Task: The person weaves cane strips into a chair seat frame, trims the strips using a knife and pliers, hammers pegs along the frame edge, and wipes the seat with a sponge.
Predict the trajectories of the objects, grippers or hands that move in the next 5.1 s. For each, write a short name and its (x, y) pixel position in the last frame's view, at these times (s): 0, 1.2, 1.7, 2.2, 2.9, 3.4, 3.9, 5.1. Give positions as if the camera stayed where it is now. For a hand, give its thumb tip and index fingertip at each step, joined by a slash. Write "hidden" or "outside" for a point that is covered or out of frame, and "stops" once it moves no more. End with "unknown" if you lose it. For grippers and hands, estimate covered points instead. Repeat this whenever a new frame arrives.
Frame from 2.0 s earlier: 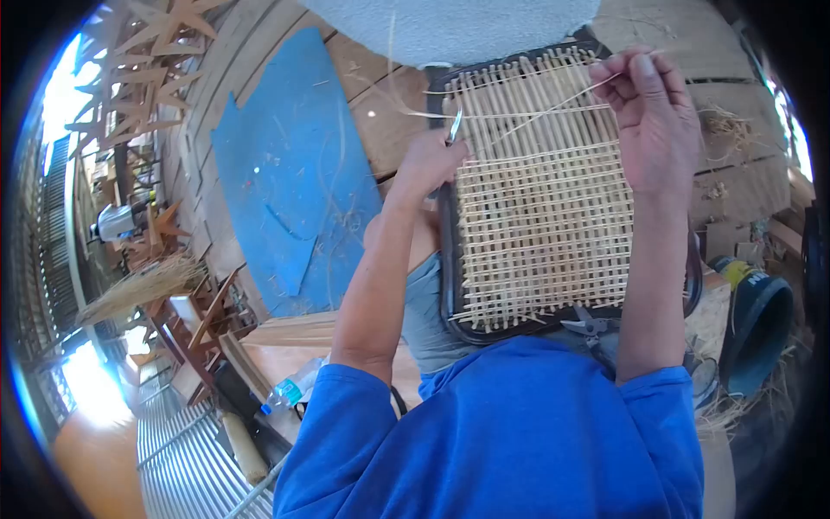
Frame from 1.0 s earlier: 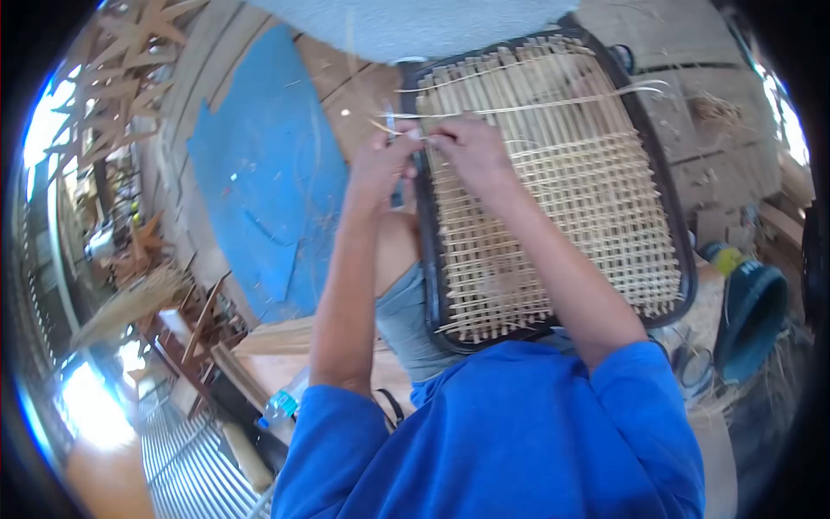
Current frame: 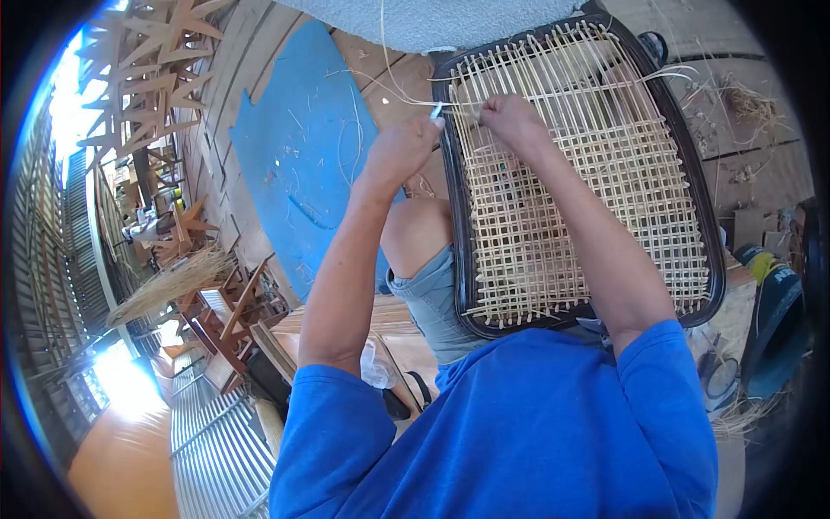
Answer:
small knife with a dark handle: (432, 119) hidden hidden (447, 128) (429, 112) (451, 125) (298, 214) (449, 164)
long thin cane strip: (460, 114) (473, 106) (472, 106) (470, 121) (465, 124) (469, 124) (395, 167) (391, 155)
left hand: (437, 120)/(426, 131) (435, 110)/(431, 108) (440, 110)/(431, 103) (442, 128)/(428, 133) (433, 122)/(419, 118) (447, 133)/(433, 130) (302, 217)/(293, 221) (464, 156)/(480, 161)
right hand: (484, 113)/(485, 120) (496, 112)/(495, 115) (496, 110)/(496, 114) (493, 117)/(497, 122) (490, 117)/(491, 118) (478, 124)/(487, 121) (489, 131)/(495, 129) (463, 208)/(462, 212)

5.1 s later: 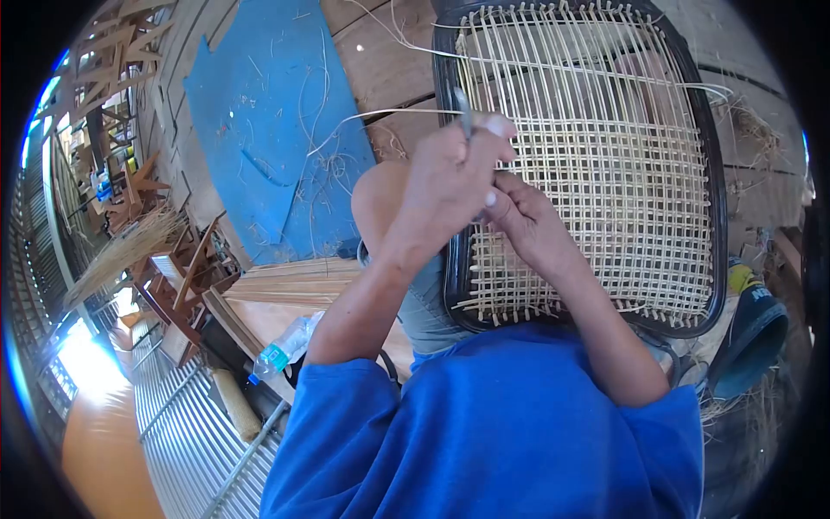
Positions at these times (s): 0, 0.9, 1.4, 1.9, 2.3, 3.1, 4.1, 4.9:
small knife with a dark handle: (468, 134) (576, 109) (590, 26) (533, 110) (549, 77) (553, 138) (533, 126) (511, 88)
long thin cane strip: (389, 112) (470, 111) (468, 113) (470, 118) (471, 118) (467, 120) (452, 122) (452, 122)
left hand: (495, 127)/(505, 135) (460, 108)/(432, 107) (471, 115)/(453, 129) (467, 119)/(448, 124) (473, 121)/(459, 121) (476, 111)/(441, 118) (463, 104)/(440, 117) (474, 92)/(449, 109)
right hand: (479, 191)/(468, 191) (588, 127)/(580, 125) (609, 20)/(591, 31) (560, 68)/(562, 95) (568, 58)/(560, 82) (554, 147)/(559, 141) (535, 139)/(542, 129) (515, 99)/(520, 87)

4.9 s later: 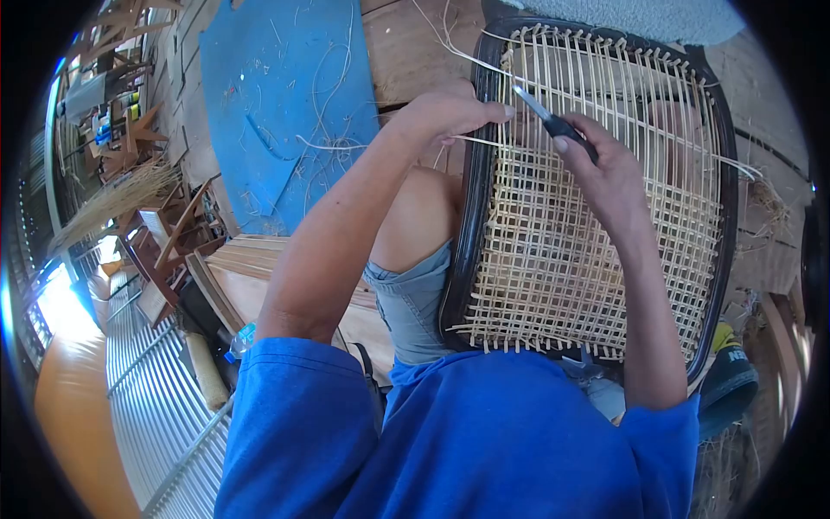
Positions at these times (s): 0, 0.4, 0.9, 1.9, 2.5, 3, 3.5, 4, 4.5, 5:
small knife with a dark handle: (555, 125) (550, 141) (547, 181) (563, 186) (637, 131) (631, 90) (674, 68) (620, 155) (632, 65) (591, 126)
long thin cane strip: (477, 140) (477, 140) (477, 140) (477, 140) (477, 140) (477, 140) (484, 144) (466, 150) (463, 157) (465, 158)
left hand: (514, 117)/(481, 126) (512, 114)/(479, 129) (506, 118)/(469, 135) (494, 127)/(468, 137) (520, 147)/(534, 141) (516, 144)/(530, 146) (499, 147)/(484, 108) (492, 143)/(471, 157) (485, 142)/(467, 162) (486, 146)/(465, 163)
right hand: (559, 140)/(563, 125) (554, 155)/(558, 144) (553, 195)/(557, 177) (569, 199)/(572, 179) (645, 152)/(641, 139) (621, 112)/(630, 126) (693, 78)/(681, 80) (646, 121)/(642, 144) (646, 73)/(634, 96) (617, 113)/(610, 131)

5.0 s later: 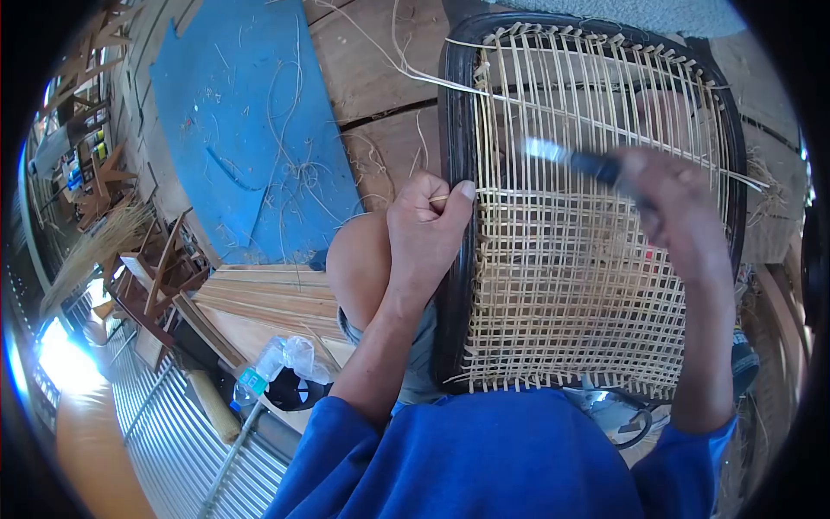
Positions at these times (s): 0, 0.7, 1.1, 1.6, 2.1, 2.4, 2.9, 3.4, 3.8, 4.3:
small knife with a dark handle: (594, 165) (590, 155) (579, 200) (648, 199) (671, 207) (674, 204) (677, 198) (708, 198) (595, 245) (592, 236)
right hand: (629, 152)/(615, 167) (623, 159)/(604, 160) (603, 199)/(592, 196) (670, 192)/(663, 192) (692, 203)/(685, 204) (694, 196)/(691, 204) (698, 194)/(693, 206) (723, 241)/(709, 212) (595, 272)/(605, 248) (607, 257)/(619, 257)

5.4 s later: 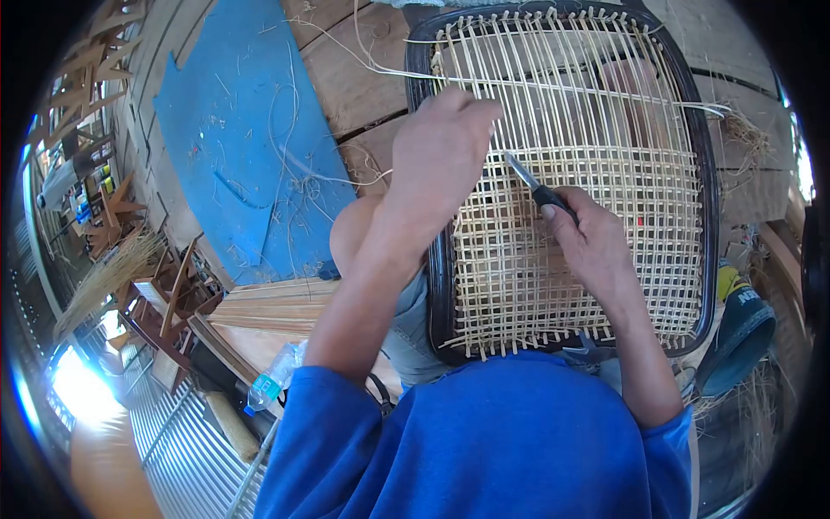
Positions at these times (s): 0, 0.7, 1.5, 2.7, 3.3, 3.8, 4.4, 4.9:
small knife with a dark handle: (541, 193) (530, 195) (542, 191) (552, 197) (578, 200) (571, 194) (593, 198) (547, 204)
long thin cane strip: (386, 173) (386, 173) (386, 173) (386, 173) (386, 173) (386, 173) (386, 173) (455, 158)
left hand: (485, 129)/(494, 116) (485, 144)/(502, 142) (519, 132)/(516, 80) (527, 127)/(512, 74) (538, 125)/(511, 65) (545, 132)/(522, 66) (571, 133)/(546, 71) (442, 139)/(440, 129)
right hand: (550, 205)/(552, 203) (533, 214)/(540, 208) (552, 198)/(542, 226) (562, 202)/(548, 204) (588, 202)/(571, 201) (577, 199)/(559, 201) (595, 206)/(583, 204) (555, 204)/(542, 204)

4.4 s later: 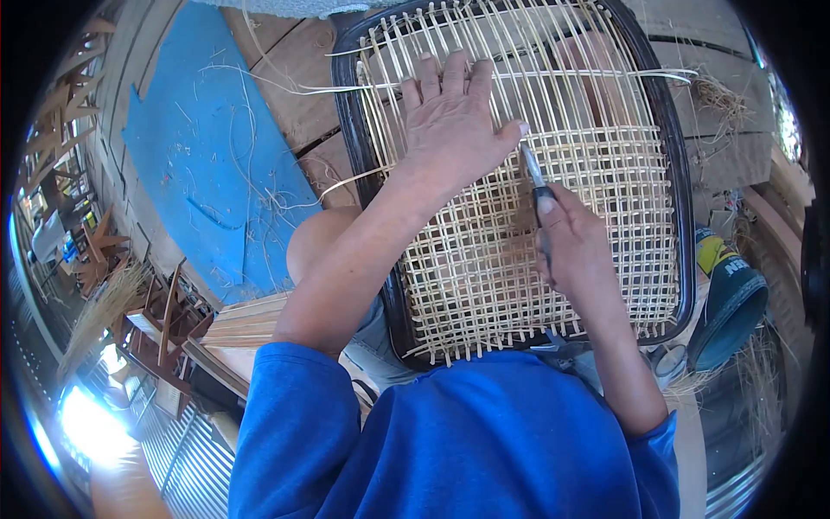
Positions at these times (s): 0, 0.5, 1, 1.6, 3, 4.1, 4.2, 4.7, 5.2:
small knife with a dark handle: (541, 192) (486, 207) (435, 211) (448, 211) (418, 206) (429, 228) (424, 231) (430, 219) (435, 216)
long thin cane strip: (370, 173) (387, 167) (399, 164) stops
left hand: (512, 123)/(478, 60) (370, 153)/(367, 143) (411, 154)/(364, 90) (392, 135)/(362, 87) (385, 153)/(350, 99) (389, 155)/(355, 97) (387, 156)/(353, 97) stops
right hand: (542, 201)/(532, 198) (492, 207)/(483, 206) (432, 219)/(424, 227) (451, 219)/(445, 228) (418, 218)/(419, 206) (431, 238)/(433, 226) (421, 248)/(423, 238) (430, 226)/(427, 225) (435, 225)/(430, 224)

